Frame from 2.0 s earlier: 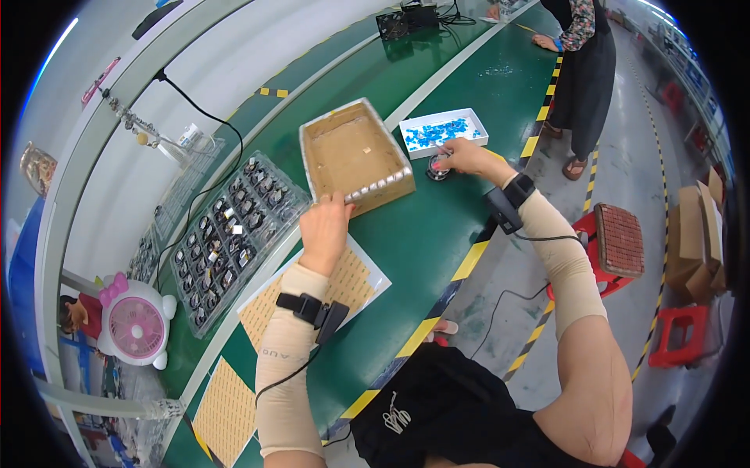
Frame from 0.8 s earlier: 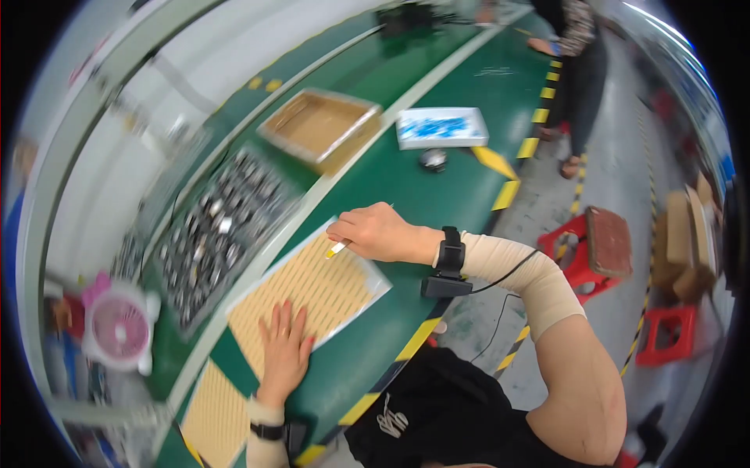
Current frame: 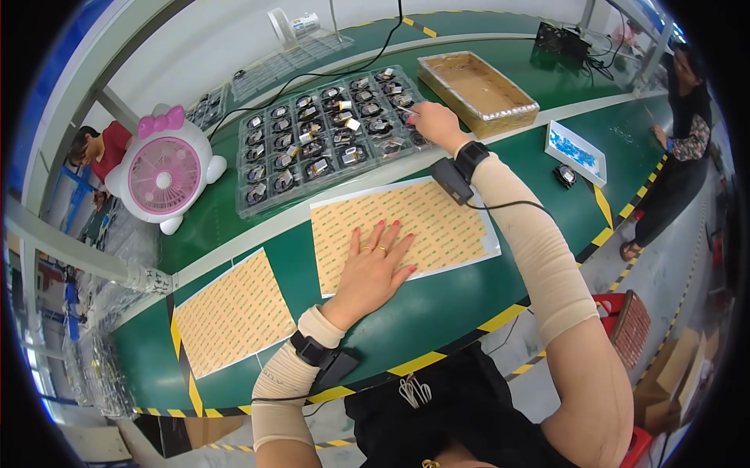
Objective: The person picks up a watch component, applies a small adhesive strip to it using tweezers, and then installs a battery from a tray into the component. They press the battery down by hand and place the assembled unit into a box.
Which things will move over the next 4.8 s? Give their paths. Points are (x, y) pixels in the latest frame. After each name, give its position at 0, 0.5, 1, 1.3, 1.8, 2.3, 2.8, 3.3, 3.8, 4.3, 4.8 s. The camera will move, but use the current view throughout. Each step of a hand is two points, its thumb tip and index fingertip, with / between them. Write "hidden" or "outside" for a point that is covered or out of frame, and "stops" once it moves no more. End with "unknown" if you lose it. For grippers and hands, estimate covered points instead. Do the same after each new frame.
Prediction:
metal tweezers with yellow end: hidden hidden (385, 216) (401, 218) (411, 222) (421, 226) (420, 218) (514, 102) hidden hidden hidden
round black watch component: (409, 116) (410, 115) (374, 242) (377, 245) (370, 240) (364, 241) (367, 249) (373, 245) (374, 244) (369, 238) (377, 248)
left hand: (410, 268)/(411, 237) (397, 260)/(386, 244) (354, 224)/(382, 210) (368, 228)/(392, 226) (366, 229)/(388, 225) (358, 227)/(380, 218) (361, 231)/(386, 226) (364, 233)/(389, 227) (360, 229)/(383, 225) (359, 221)/(381, 211) (376, 236)/(382, 225)
right hand: (412, 117)/(413, 115) (415, 111)/(419, 108) (387, 222)/(392, 223) (396, 222)/(398, 218) (416, 194)/(410, 199) (403, 231)/(396, 230) (406, 219)/(397, 220) (500, 90)/(495, 92) (470, 122)/(481, 119) (399, 232)/(380, 207) (405, 239)/(393, 225)

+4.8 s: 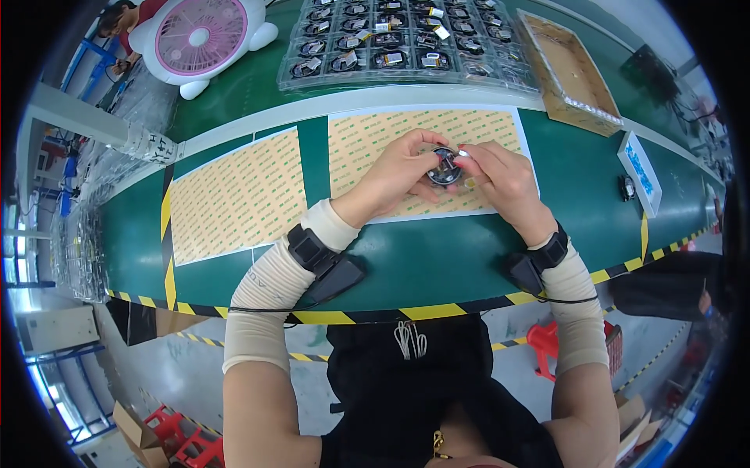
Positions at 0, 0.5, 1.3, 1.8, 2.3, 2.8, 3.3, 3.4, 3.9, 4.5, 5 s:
metal tweezers with yellow end: hidden (459, 199) (507, 156) hidden hidden hidden (469, 52) (460, 40) (467, 41) (474, 119) (546, 149)
round black watch component: (444, 166) (436, 157) (460, 164) (460, 166) (451, 149) (636, 185) stops
round black watch component: hidden hidden hidden hidden hidden hidden hidden hidden hidden (437, 135) (431, 154)
left hand: (437, 154)/(445, 145) (434, 145)/(430, 139) (446, 156)/(456, 153) (434, 162)/(448, 157) (421, 139)/(438, 137) (449, 167)/(459, 155) (451, 168)/(463, 154) (452, 169)/(463, 154) (448, 160)/(461, 151) (441, 139)/(448, 119) (435, 152)/(443, 143)
right hand: (466, 170)/(462, 149) (455, 171)/(450, 157) (466, 170)/(464, 157) (453, 172)/(459, 158) (450, 168)/(460, 147) (627, 180)/(639, 183) (477, 60)/(473, 52) (466, 49)/(465, 45) (471, 47)/(471, 47) (452, 122)/(444, 113) (541, 119)/(517, 124)

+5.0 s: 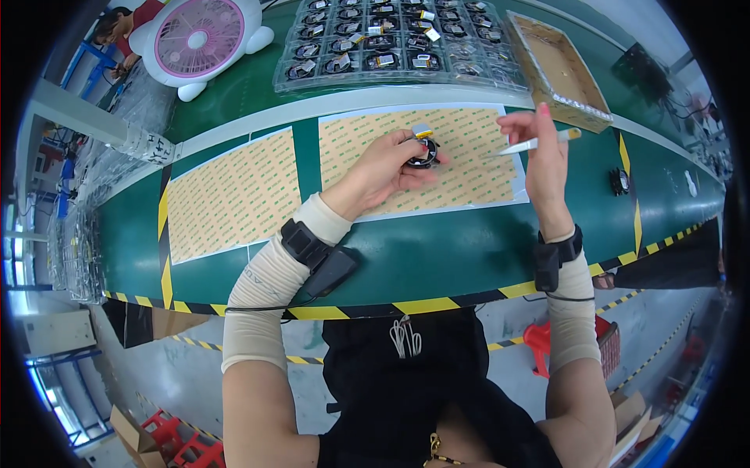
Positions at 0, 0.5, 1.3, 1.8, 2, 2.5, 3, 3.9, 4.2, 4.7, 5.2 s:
metal tweezers with yellow end: (533, 143) (479, 168) (483, 162) (483, 160) (481, 158) (483, 157) (581, 104) (457, 185) (448, 192) (487, 138) hidden
round black watch component: (421, 152) (417, 151) (422, 151) (418, 149) (423, 152) (422, 150) (427, 157) (425, 148) (426, 150) (442, 148) (435, 151)
left hand: (425, 150)/(433, 141) (416, 144)/(427, 137) (404, 123)/(435, 139) (399, 122)/(431, 135) (407, 124)/(437, 136) (405, 125)/(433, 135) (416, 132)/(442, 142) (415, 140)/(426, 139) (421, 144)/(424, 139) (432, 149)/(439, 144) (419, 138)/(441, 136)
right hand: (527, 114)/(504, 120) (459, 176)/(457, 162) (463, 166)/(458, 155) (465, 160)/(458, 152) (470, 148)/(459, 146) (469, 153)/(459, 146) (568, 89)/(569, 81) (451, 159)/(449, 147) (447, 162)/(443, 152) (448, 152)/(450, 146) (439, 156)/(444, 146)

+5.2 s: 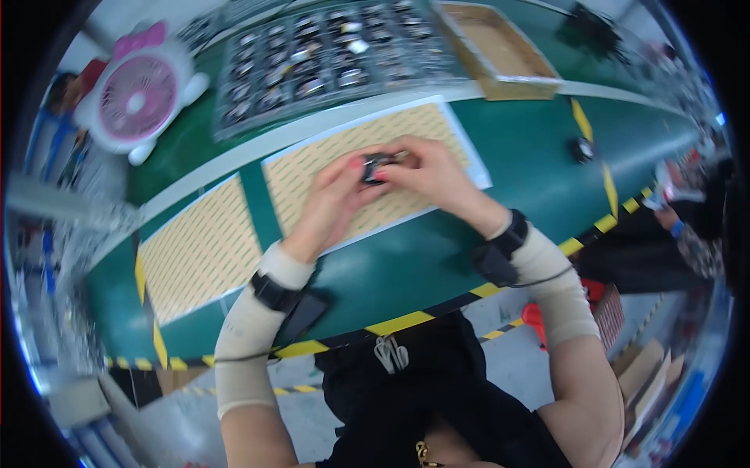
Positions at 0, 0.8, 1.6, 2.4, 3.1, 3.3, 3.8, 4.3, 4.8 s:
metal tweezers with yellow end: hidden hidden (454, 142) (426, 163) hidden hidden hidden hidden hidden
round black watch component: (377, 167) (463, 128) (588, 144) stops
round black watch component: hidden hidden hidden hidden (389, 105) (380, 112) (358, 119) (394, 174) (440, 183)
left hand: (357, 159)/(380, 150) (364, 166)/(379, 157) (341, 145)/(346, 140) (370, 41)/(361, 43) (381, 100)/(399, 101) (363, 106)/(392, 100) (361, 126)/(378, 103) (394, 190)/(405, 136) (415, 187)/(421, 166)
right hand: (382, 171)/(386, 160) (466, 150)/(479, 134) (472, 108)/(445, 138) (435, 134)/(417, 161) (438, 114)/(425, 123) (399, 133)/(399, 114) (390, 127)/(390, 111) (400, 189)/(400, 172) (451, 196)/(459, 172)

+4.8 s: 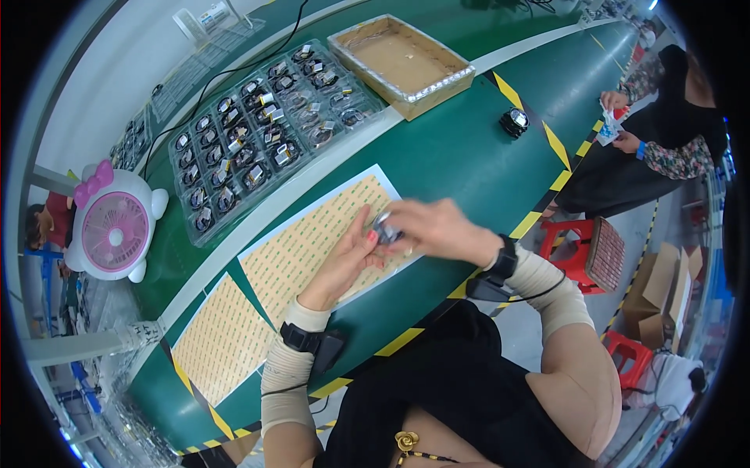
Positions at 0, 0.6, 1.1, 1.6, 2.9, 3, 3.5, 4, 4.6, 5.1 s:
metal tweezers with yellow end: hidden hidden hidden (343, 186) (392, 177) (396, 176) (360, 230) (360, 218) (364, 183) (447, 72)
round black watch component: (386, 228) (513, 116) stops
round black watch component: hidden hidden (335, 75) (325, 204) (329, 253) (320, 247) (318, 247) (321, 252) stops
left hand: (370, 233)/(371, 208) (373, 235)/(375, 209) (381, 234)/(384, 211) (293, 202)/(327, 184) (303, 233)/(342, 237) (293, 232)/(332, 230) (292, 234)/(327, 226) (299, 234)/(336, 235) stops
right hand: (402, 229)/(400, 209) (433, 98)/(436, 89) (334, 72)/(340, 66) (328, 193)/(335, 184) (355, 209)/(346, 211) (367, 186)/(359, 188) (350, 240)/(337, 236) (348, 225)/(338, 226) (366, 170)/(354, 167) (437, 61)/(428, 52)

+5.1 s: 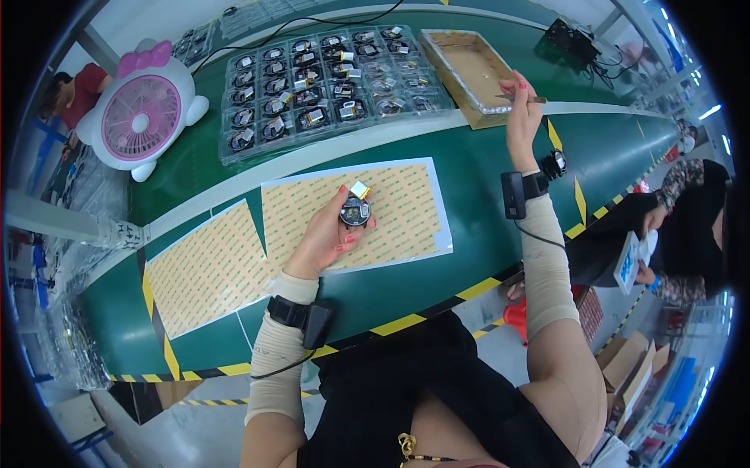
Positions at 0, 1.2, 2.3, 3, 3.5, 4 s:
metal tweezers with yellow end: (519, 98) (375, 224) (393, 185) (396, 209) hidden hidden
round black watch component: (354, 212) (346, 198) (367, 198) (378, 207) (493, 142) (557, 159)
left hand: (340, 186)/(372, 195) (341, 189)/(344, 181) (356, 197)/(369, 182) (365, 211)/(376, 194) (351, 197)/(362, 182) (357, 198)/(367, 183)
right hand: (515, 86)/(509, 77) (369, 201)/(358, 193) (377, 200)/(373, 188) (383, 211)/(375, 195) (485, 157)/(501, 145) (551, 164)/(564, 159)

